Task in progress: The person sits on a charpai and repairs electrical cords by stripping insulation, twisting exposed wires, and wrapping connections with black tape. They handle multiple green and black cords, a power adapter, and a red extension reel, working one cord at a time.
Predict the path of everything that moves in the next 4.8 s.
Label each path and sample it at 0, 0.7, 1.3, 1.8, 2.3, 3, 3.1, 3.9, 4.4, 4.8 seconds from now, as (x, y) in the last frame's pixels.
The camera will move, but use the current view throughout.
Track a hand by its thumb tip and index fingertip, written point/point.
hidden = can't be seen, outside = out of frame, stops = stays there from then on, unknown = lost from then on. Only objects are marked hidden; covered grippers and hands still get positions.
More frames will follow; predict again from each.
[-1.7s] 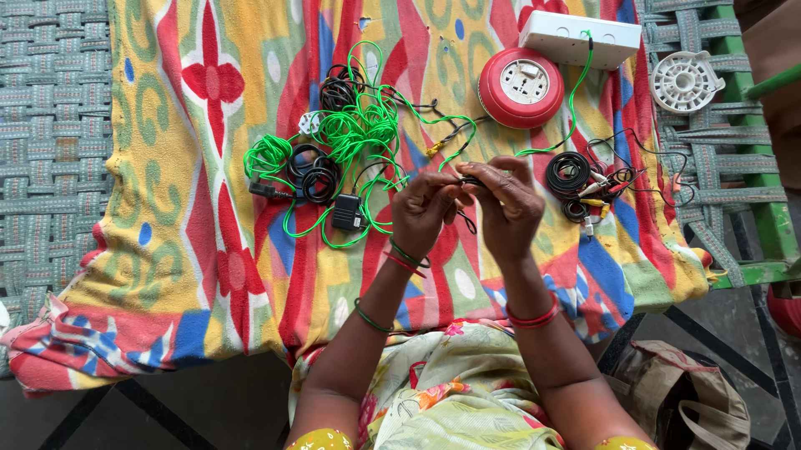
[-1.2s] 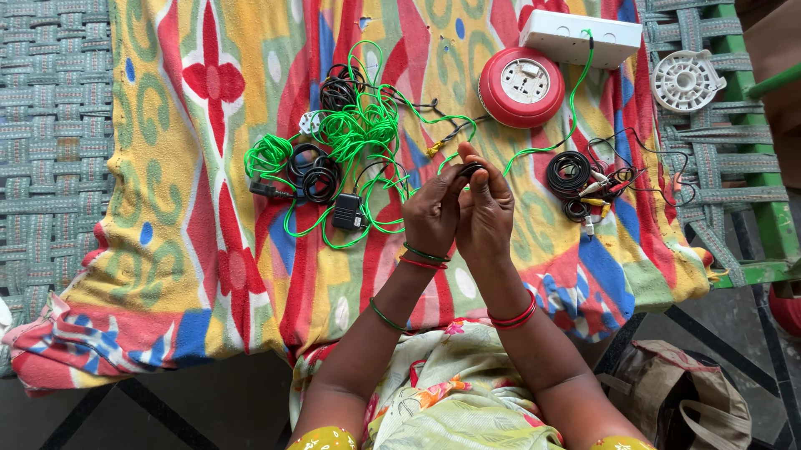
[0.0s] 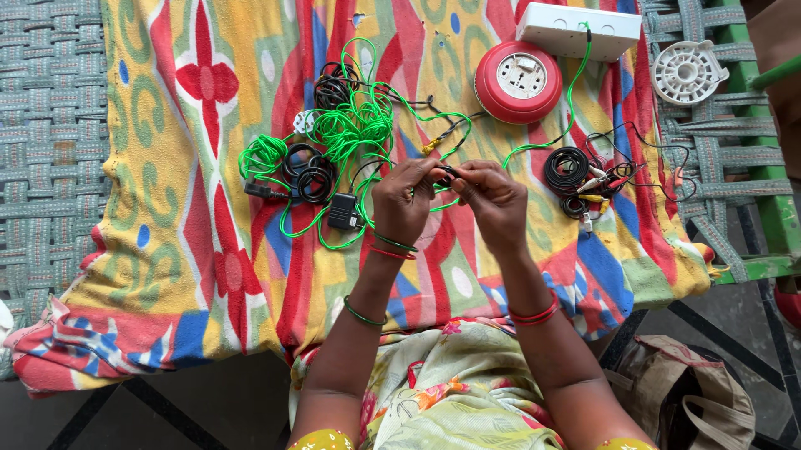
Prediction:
black power adapter with thin black cord: (444, 172) (468, 170) (454, 177) (468, 168) (464, 168) (462, 164) (459, 164) (469, 168) (460, 175) (468, 167)
left hand: (430, 175)/(437, 158) (460, 184)/(461, 164) (432, 181)/(443, 163) (459, 178)/(461, 152) (451, 183)/(456, 156) (451, 179)/(451, 158) (451, 176)/(447, 153) (454, 176)/(456, 160) (447, 179)/(452, 166) (454, 176)/(460, 154)
right hand: (455, 180)/(455, 169) (479, 167)/(481, 158) (456, 185)/(456, 163) (483, 166)/(481, 156) (474, 171)/(469, 152) (473, 169)/(467, 158) (462, 171)/(463, 156) (485, 170)/(486, 162) (463, 182)/(463, 165) (478, 171)/(477, 167)

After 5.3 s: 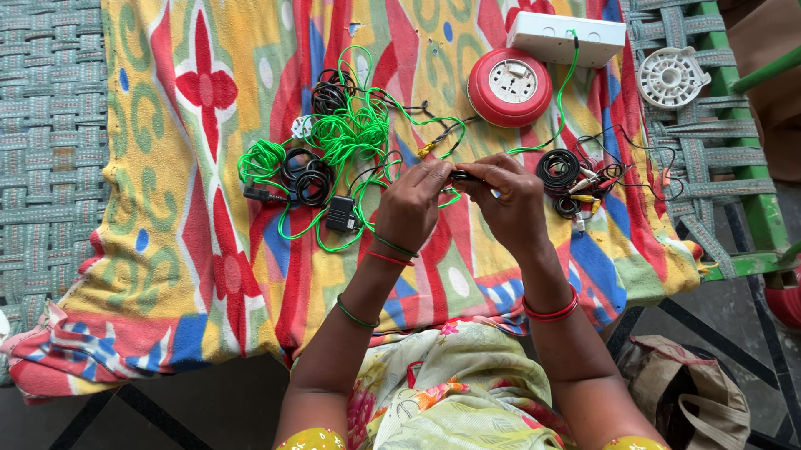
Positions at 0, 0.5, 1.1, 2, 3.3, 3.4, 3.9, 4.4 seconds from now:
right hand: (461, 185)/(462, 166) (483, 174)/(479, 166) (458, 182)/(460, 163) (478, 174)/(481, 169) (468, 174)/(468, 164) (473, 170)/(476, 161) (471, 177)/(469, 170) (480, 170)/(483, 155)

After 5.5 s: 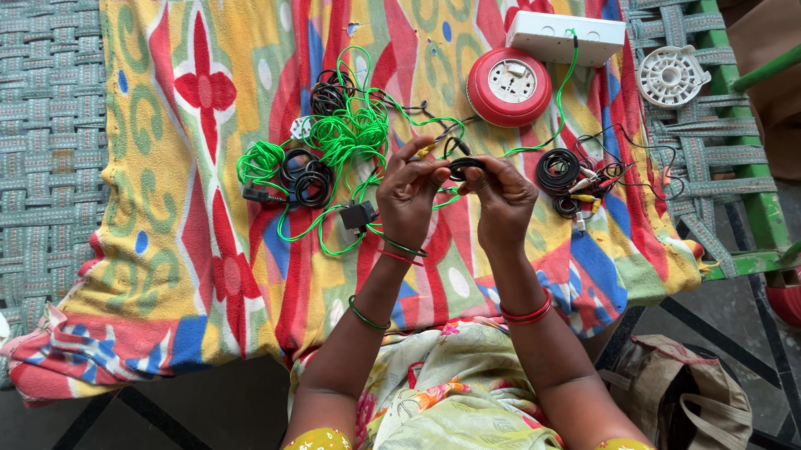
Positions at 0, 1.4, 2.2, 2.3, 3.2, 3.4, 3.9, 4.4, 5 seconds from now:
right hand: (472, 170)/(473, 157) (460, 180)/(460, 157) (457, 179)/(454, 158) (458, 184)/(454, 164) (455, 178)/(455, 160) (461, 177)/(459, 158) (477, 174)/(475, 157) (451, 181)/(454, 156) (457, 178)/(457, 163)

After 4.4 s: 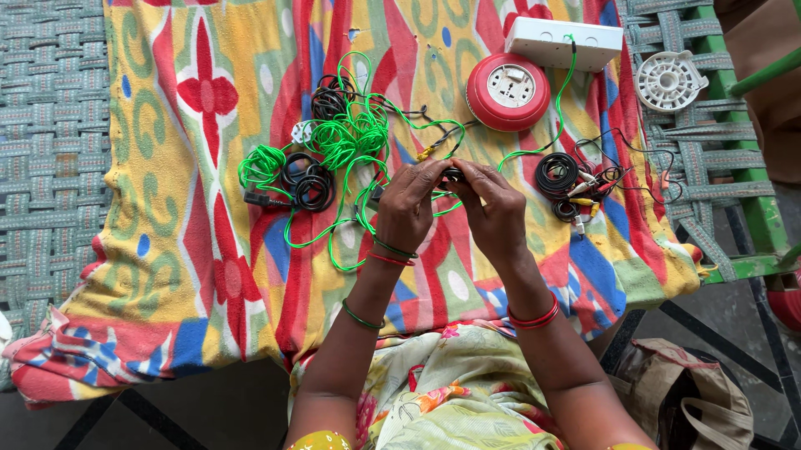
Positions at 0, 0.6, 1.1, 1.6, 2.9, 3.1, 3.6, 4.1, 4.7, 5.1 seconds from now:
black power adapter with thin black cord: (453, 175) (455, 173) (462, 175) (471, 179) (452, 181) (450, 185) (457, 178) (466, 173) (459, 178) (458, 173)
left hand: (432, 179)/(444, 158) (443, 173)/(443, 158) (452, 177)/(452, 156) (467, 185)/(461, 161) (440, 186)/(445, 164) (444, 182)/(450, 167) (449, 171)/(449, 163) (452, 176)/(457, 159) (448, 178)/(455, 165) (446, 169)/(449, 156)
right hand: (452, 183)/(456, 158) (458, 180)/(458, 165) (463, 187)/(463, 171) (470, 184)/(470, 170) (455, 188)/(456, 171) (454, 190)/(452, 169) (463, 177)/(462, 163) (479, 171)/(476, 159) (462, 185)/(465, 160) (464, 171)/(467, 158)

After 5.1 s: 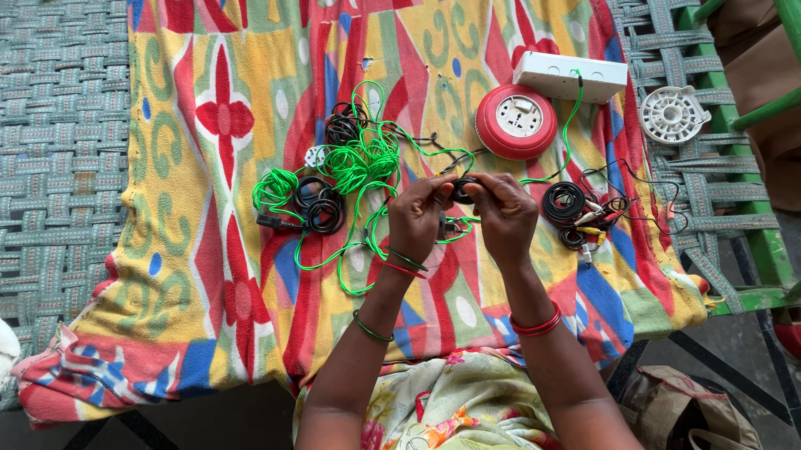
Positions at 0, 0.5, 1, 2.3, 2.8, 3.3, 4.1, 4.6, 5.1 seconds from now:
black power adapter with thin black cord: (462, 190) (451, 188) (459, 180) (464, 199) (534, 219) (543, 216) (558, 212) stops
left hand: (450, 186)/(454, 173) (438, 189)/(447, 165) (454, 190)/(451, 167) (455, 183)/(458, 167) (491, 215)/(490, 201) (454, 218)/(452, 197) (431, 228)/(410, 190) stops
right hand: (469, 187)/(471, 175) (459, 194)/(460, 172) (476, 176)/(473, 167) (470, 189)/(466, 170) (539, 195)/(542, 186) (524, 223)/(521, 205) (505, 209)/(535, 181) (484, 222)/(524, 191) (464, 216)/(499, 181)

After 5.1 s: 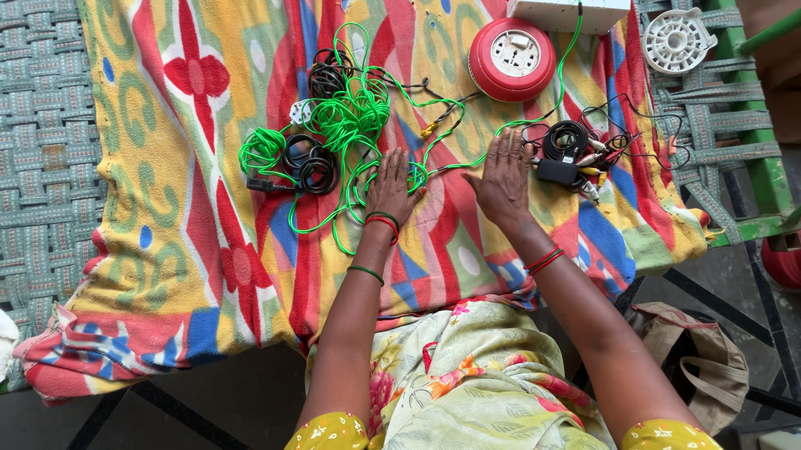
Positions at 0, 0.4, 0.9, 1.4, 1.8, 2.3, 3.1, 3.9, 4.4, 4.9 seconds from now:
left hand: (424, 189)/(404, 150) (425, 191)/(404, 151) (426, 191)/(404, 148) (458, 172)/(459, 161) (482, 185)/(472, 151) (436, 148)/(443, 149) (410, 124)/(421, 105) (457, 157)/(456, 128) (453, 150)/(449, 150) (448, 157)/(447, 153)
right hand: (462, 175)/(498, 135) (476, 162)/(507, 128) (508, 168)/(534, 133) (505, 173)/(501, 160) (477, 159)/(469, 144) (492, 154)/(488, 143) (460, 161)/(464, 130) (475, 146)/(465, 130) (458, 165)/(454, 144) (470, 156)/(467, 144)

